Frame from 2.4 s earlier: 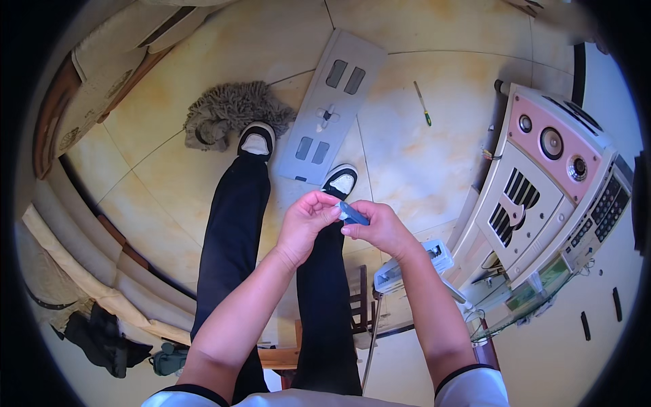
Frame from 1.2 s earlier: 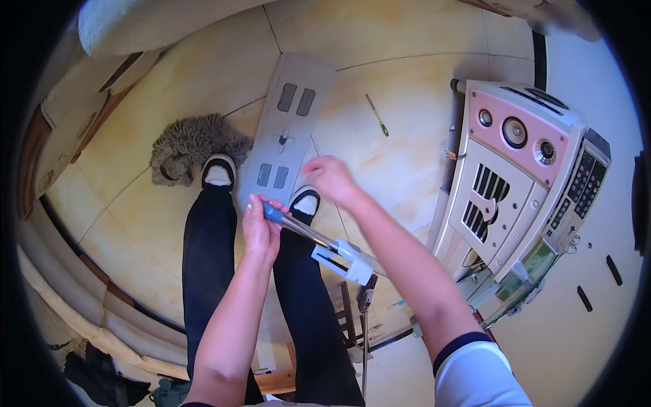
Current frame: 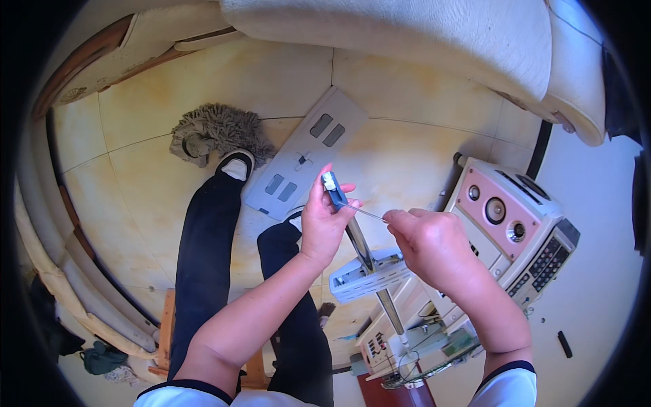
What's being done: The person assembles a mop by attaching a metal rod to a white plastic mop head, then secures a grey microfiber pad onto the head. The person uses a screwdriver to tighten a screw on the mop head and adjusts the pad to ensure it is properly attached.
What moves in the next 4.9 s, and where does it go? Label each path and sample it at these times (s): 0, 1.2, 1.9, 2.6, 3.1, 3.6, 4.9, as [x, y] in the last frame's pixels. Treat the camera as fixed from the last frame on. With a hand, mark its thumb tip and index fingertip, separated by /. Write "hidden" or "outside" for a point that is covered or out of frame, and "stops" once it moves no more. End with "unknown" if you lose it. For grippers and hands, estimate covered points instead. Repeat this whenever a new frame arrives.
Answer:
metal mop rod with white wringer: [373, 275] [366, 284] [376, 277] [360, 270] [327, 260] [331, 234] [276, 211]
thin metal tool with green handle: [382, 219] [344, 231] [358, 246] [364, 229] hidden hidden hidden
left hand: [359, 203]/[334, 168] [351, 214]/[332, 196] [351, 215]/[355, 190] [311, 183]/[333, 192] [283, 178]/[291, 193] [297, 157]/[301, 167] [221, 98]/[230, 112]
right hand: [399, 230]/[396, 223] [350, 241]/[345, 246] [364, 256]/[361, 256] [366, 239]/[365, 248] [342, 265]/[332, 271] [338, 247]/[335, 255] [297, 226]/[300, 229]

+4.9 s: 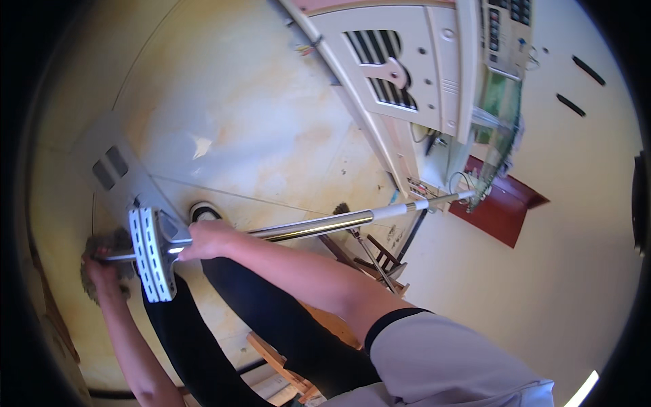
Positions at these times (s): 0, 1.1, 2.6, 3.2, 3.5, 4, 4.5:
metal mop rod with white wringer: [183, 244] [229, 236] [219, 247] [216, 236] [228, 253] [262, 291] [283, 305]
left hand: [82, 252]/[94, 247] [149, 196]/[163, 200] [152, 191]/[164, 196] [164, 202]/[180, 209] [171, 235]/[182, 233] [144, 245]/[152, 251] [158, 322]/[137, 281]
right hand: [184, 260]/[199, 243] [253, 264]/[265, 261] [236, 277]/[249, 272] [240, 271]/[262, 255] [252, 287]/[271, 279] [305, 313]/[302, 287] [327, 297]/[313, 279]

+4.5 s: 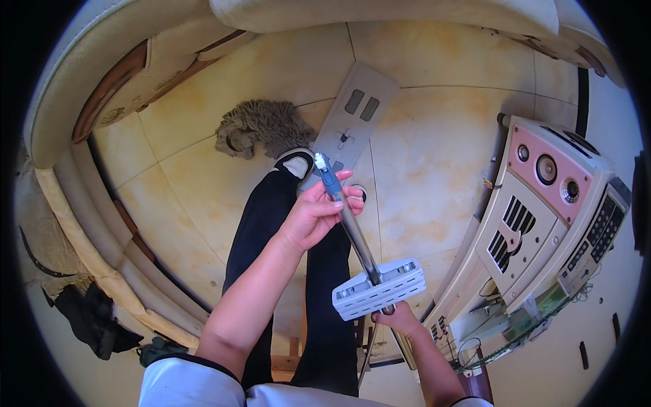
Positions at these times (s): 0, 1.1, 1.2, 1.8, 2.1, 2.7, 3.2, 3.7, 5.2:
metal mop rod with white wringer: [378, 288] [401, 304] [397, 302] [422, 288] [430, 296] [430, 312] [437, 303] [441, 303] [451, 316]
thin metal tool with green handle: hidden [452, 274] [455, 272] [376, 289] [381, 294] [356, 286] [377, 299] [381, 300] [375, 306]
left hand: [343, 204]/[349, 174] [264, 211]/[336, 230] [258, 210]/[330, 233] [271, 199]/[340, 240] [283, 211]/[351, 249] [290, 239]/[358, 250] [305, 231]/[363, 247] [316, 243]/[367, 254] [335, 273]/[383, 266]
right hand: [374, 317]/[376, 301] [432, 280]/[436, 277] [446, 280]/[446, 279] [387, 304]/[385, 306] [391, 305]/[392, 309] [365, 286]/[375, 290] [384, 309]/[396, 316] [387, 311]/[399, 320] [383, 315]/[391, 320]

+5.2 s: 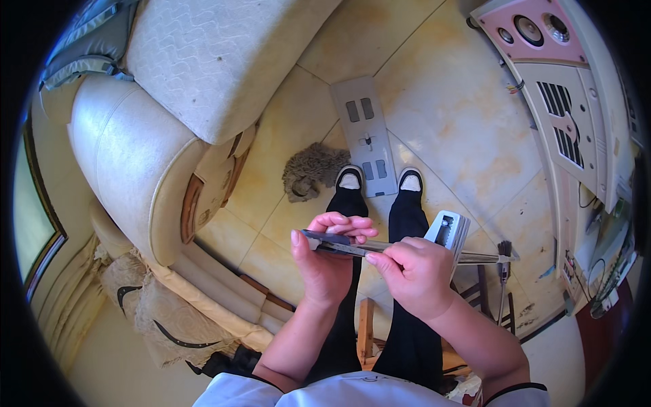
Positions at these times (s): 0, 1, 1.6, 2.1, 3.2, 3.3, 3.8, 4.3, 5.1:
metal mop rod with white wringer: [445, 242] [446, 253] [443, 239] [439, 234] [434, 236] [435, 237] [391, 322] [389, 339] [417, 315]
thin metal tool with green handle: [361, 252] [356, 255] [352, 252] [349, 259] [350, 255] [346, 254] [373, 300] [379, 319] [426, 263]
left hand: [283, 231]/[343, 221] [271, 231]/[334, 216] [272, 229]/[333, 229] [265, 229]/[332, 232] [262, 221]/[314, 211] [248, 231]/[299, 213] [231, 279]/[299, 255] [241, 270]/[288, 257] [365, 257]/[322, 176]
right hand: [372, 258]/[388, 262] [365, 259]/[380, 264] [363, 255]/[384, 263] [363, 262]/[386, 271] [366, 264]/[388, 273] [363, 262]/[385, 274] [386, 311]/[404, 317] [401, 336]/[399, 331] [441, 295]/[437, 284]

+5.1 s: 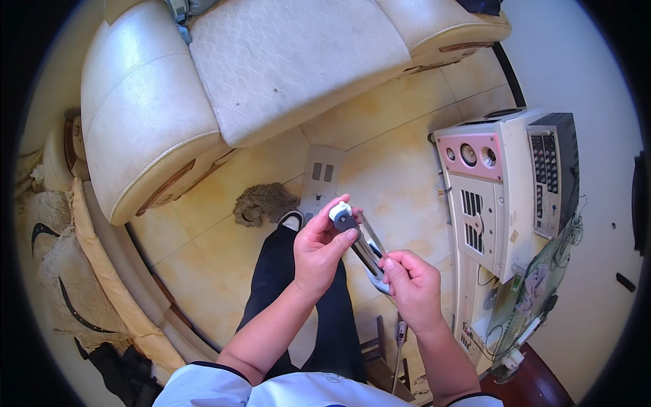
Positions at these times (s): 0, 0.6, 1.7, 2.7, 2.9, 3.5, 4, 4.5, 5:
metal mop rod with white wringer: [374, 271] [399, 271] [424, 251] [424, 295] [425, 298] [391, 280] [391, 284] [390, 263] [345, 270]
thin metal tool with green handle: [379, 247] [402, 232] [450, 263] hidden hidden hidden [394, 232] [365, 227] [312, 221]
left hand: [358, 233]/[343, 194] [404, 209]/[391, 177] [441, 250]/[429, 233] [442, 245]/[433, 237] [444, 247]/[435, 239] [401, 219]/[389, 211] [392, 222]/[389, 208] [303, 185]/[330, 195] [247, 158]/[290, 175]
right hand: [386, 263]/[382, 261] [427, 274]/[409, 242] [490, 276]/[465, 263] [459, 269]/[455, 266] [456, 269]/[455, 261] [447, 260]/[453, 260] [388, 239]/[377, 249] [354, 234]/[355, 226] [321, 229]/[328, 242]

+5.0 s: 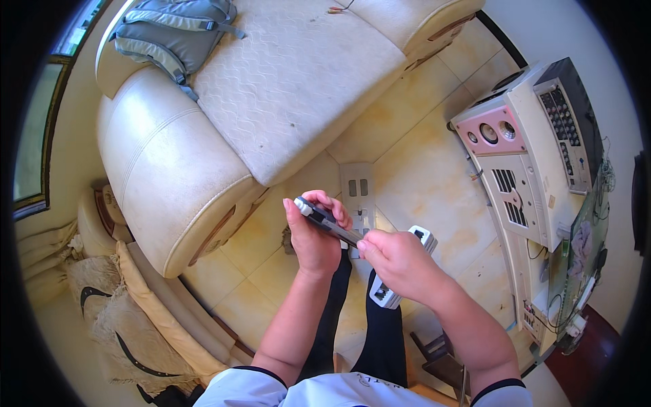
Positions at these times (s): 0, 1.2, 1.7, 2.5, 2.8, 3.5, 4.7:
metal mop rod with white wringer: [392, 277] [425, 277] [428, 277] [437, 280] [434, 279] [436, 278] [456, 285]
thin metal tool with green handle: [353, 240] [343, 266] [348, 264] [337, 269] [346, 268] [344, 266] [354, 276]
left hand: [282, 199]/[323, 204] [288, 234]/[336, 251] [290, 233]/[338, 244] [280, 231]/[313, 235] [296, 226]/[324, 233] [292, 222]/[321, 234] [313, 232]/[350, 249]
right hand: [362, 246]/[372, 255] [351, 275]/[357, 278] [357, 271]/[363, 272] [349, 279]/[357, 280] [355, 280]/[362, 284] [358, 280]/[363, 281] [362, 287]/[371, 283]

